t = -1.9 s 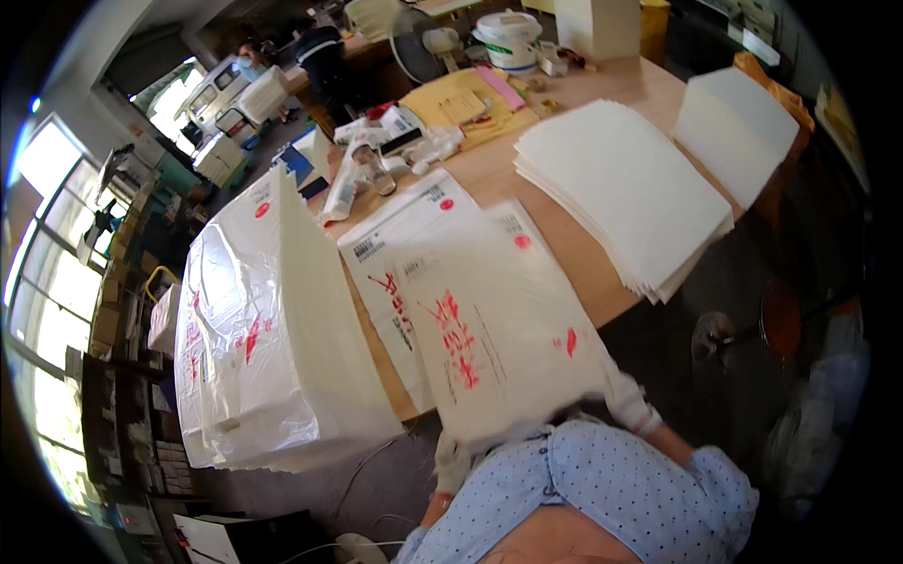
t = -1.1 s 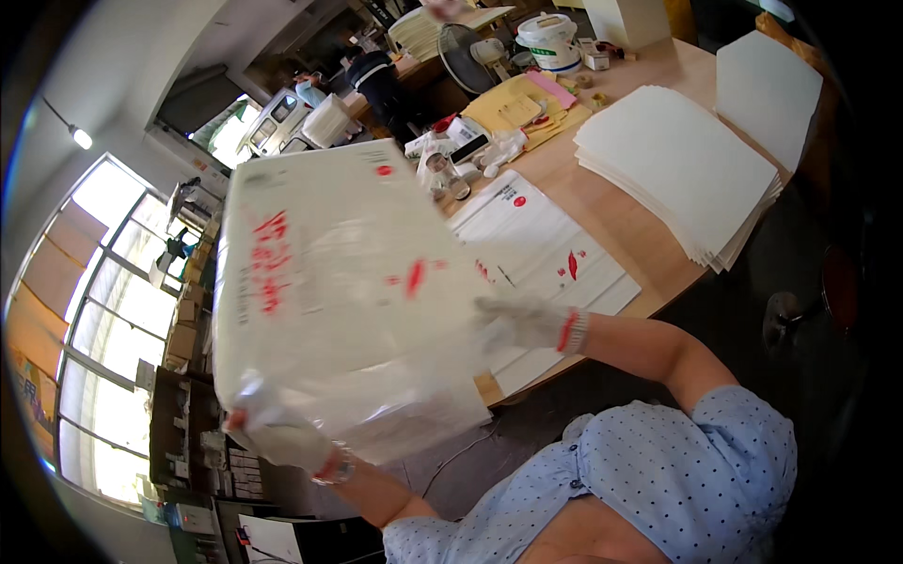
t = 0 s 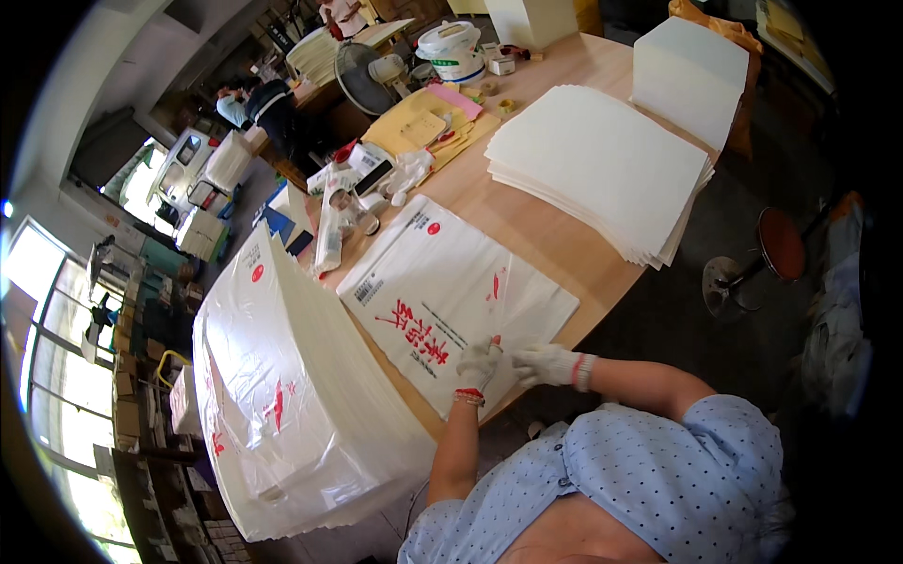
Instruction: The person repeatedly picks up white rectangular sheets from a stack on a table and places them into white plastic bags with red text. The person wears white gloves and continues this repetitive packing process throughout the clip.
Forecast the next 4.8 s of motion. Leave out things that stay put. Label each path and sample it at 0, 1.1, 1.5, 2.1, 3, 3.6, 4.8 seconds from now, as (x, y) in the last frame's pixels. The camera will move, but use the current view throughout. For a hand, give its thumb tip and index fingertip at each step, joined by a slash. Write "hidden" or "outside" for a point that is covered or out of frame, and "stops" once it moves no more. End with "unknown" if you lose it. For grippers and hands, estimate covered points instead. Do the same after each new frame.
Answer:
white plastic bag with red text: (454, 303) (469, 292) (450, 300) (456, 305) (445, 272) (479, 307) (275, 347)
white rectangular sheet: (600, 166) (609, 157) (619, 230) (602, 264) (508, 325) (516, 357) hidden
left hand: (496, 340)/(491, 345) (458, 331)/(443, 316) (580, 311)/(581, 306) (530, 338)/(509, 308) (527, 311)/(519, 290) (445, 401)/(445, 404) (230, 532)/(228, 522)
right hand: (526, 362)/(516, 363) (648, 236)/(648, 212) (636, 350)/(629, 338) (627, 304)/(624, 297) (543, 259)/(538, 240) (579, 305)/(583, 302) (444, 350)/(429, 347)

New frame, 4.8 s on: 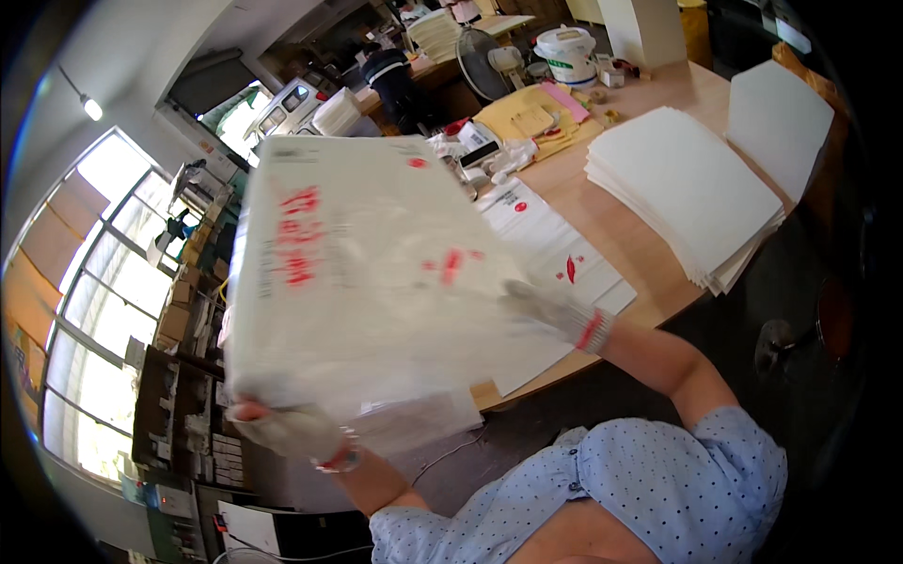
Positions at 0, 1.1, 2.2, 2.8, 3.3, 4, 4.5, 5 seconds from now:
white plastic bag with red text: (367, 254) (322, 285) stops
white plastic bag with red text: (547, 261) (525, 265) (515, 259) (550, 268) (582, 273) (551, 259) (538, 272) (560, 262)
white rectangular sheet: (683, 186) (683, 186) (683, 186) (683, 186) (686, 182) (673, 278) (688, 270) (639, 332)
left hand: (260, 391)/(261, 384) (554, 321)/(552, 327) (498, 273)/(503, 280) (515, 269)/(506, 241) (625, 328)/(628, 313) (624, 313)/(627, 301) (569, 281)/(532, 254) (622, 268)/(619, 246)
right hand: (516, 293)/(502, 291) (601, 372)/(598, 374) (561, 290)/(565, 284) (604, 325)/(600, 307) (699, 266)/(698, 242) (731, 296)/(726, 291) (704, 333)/(702, 324) (666, 338)/(666, 324)

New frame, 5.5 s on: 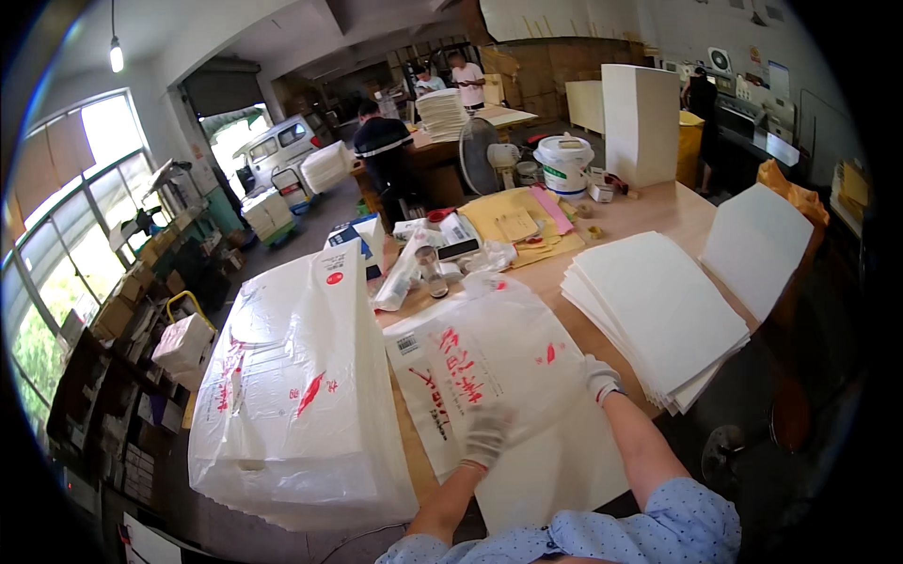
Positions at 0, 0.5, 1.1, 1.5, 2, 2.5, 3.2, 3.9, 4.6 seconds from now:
white plastic bag with red text: (494, 360) (513, 408) (532, 436) (543, 428) (327, 344) (281, 360) stops
white rectangular sheet: (533, 430) (531, 461) hidden hidden hidden hidden hidden hidden hidden
white plastic bag with red text: (423, 388) (423, 388) (423, 388) (423, 388) (423, 388) (423, 388) (508, 371) (502, 367) (599, 385)
left hand: (511, 424)/(515, 410) (452, 490)/(449, 490) (487, 534)/(482, 521) (478, 520)/(480, 518) (201, 476)/(204, 467) (429, 514)/(427, 510) (509, 427)/(502, 434) (489, 375)/(486, 359) (566, 436)/(569, 418)
right hand: (585, 365)/(591, 357) (606, 440)/(618, 408) (634, 480)/(636, 458) (644, 469)/(647, 457) (469, 430)/(450, 426) (497, 510)/(492, 506) (521, 428)/(519, 435) (489, 408)/(485, 399) (666, 360)/(670, 350)

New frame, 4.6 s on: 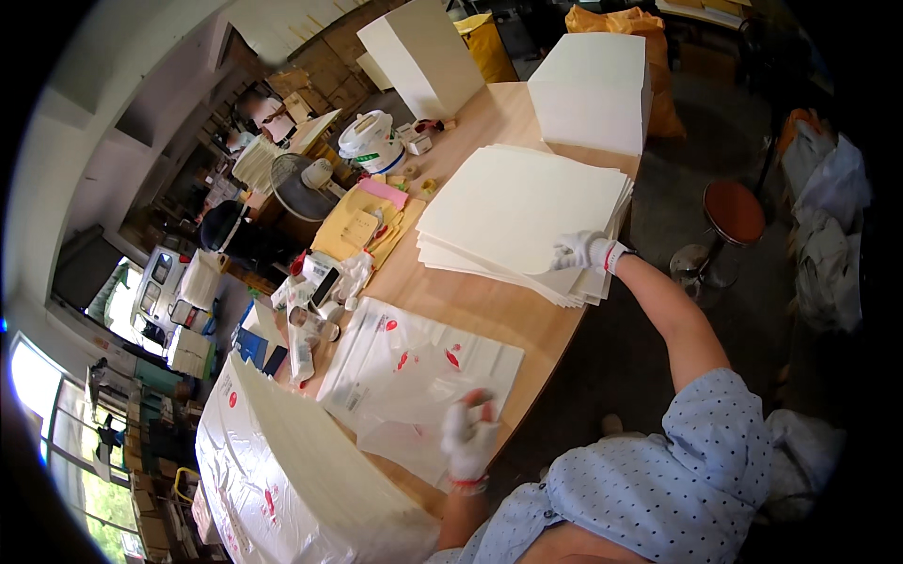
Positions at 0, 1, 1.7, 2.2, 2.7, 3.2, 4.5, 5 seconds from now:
white plastic bag with red text: (416, 402) (404, 418) (388, 374) (424, 358) (477, 413) (443, 401) (243, 497) (243, 497)
white rectangular sheet: (522, 211) (535, 315) (509, 387) (505, 423) hidden hidden hidden hidden
white plastic bag with red text: hidden hidden (335, 409) (335, 409) (335, 409) (335, 409) (415, 393) (406, 394)
left hand: (483, 411)/(472, 396) (378, 419)/(356, 414) (490, 376)/(467, 351) (406, 442)/(399, 439) (508, 525)/(504, 527) (421, 483)/(431, 488) (462, 415)/(461, 419) (369, 414)/(370, 408)
right hand: (549, 265)/(550, 250) (575, 367)/(570, 360) (501, 371)/(498, 350) (515, 346)/(509, 320) (604, 408)/(595, 384) (556, 393)/(548, 387) (541, 421)/(539, 422) (460, 405)/(451, 397)

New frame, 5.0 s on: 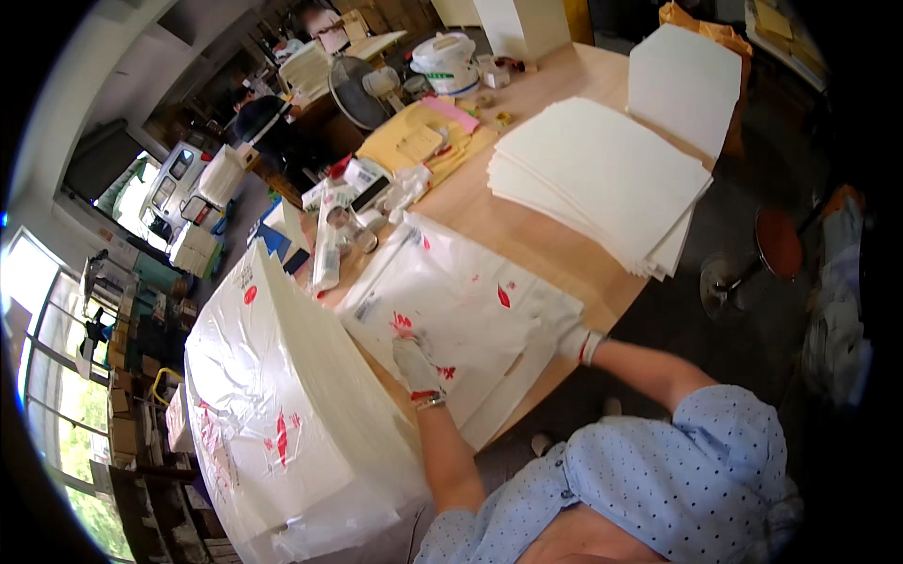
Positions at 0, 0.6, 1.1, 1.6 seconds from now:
white rectangular sheet: (604, 176) (608, 178) (621, 232) (596, 282)
left hand: (407, 331)/(408, 324) (431, 343)/(403, 322) (594, 327)/(594, 314) (613, 374)/(601, 337)
right hand: (514, 343)/(504, 332) (623, 272)/(620, 242) (624, 308)/(622, 303) (617, 332)/(615, 321)

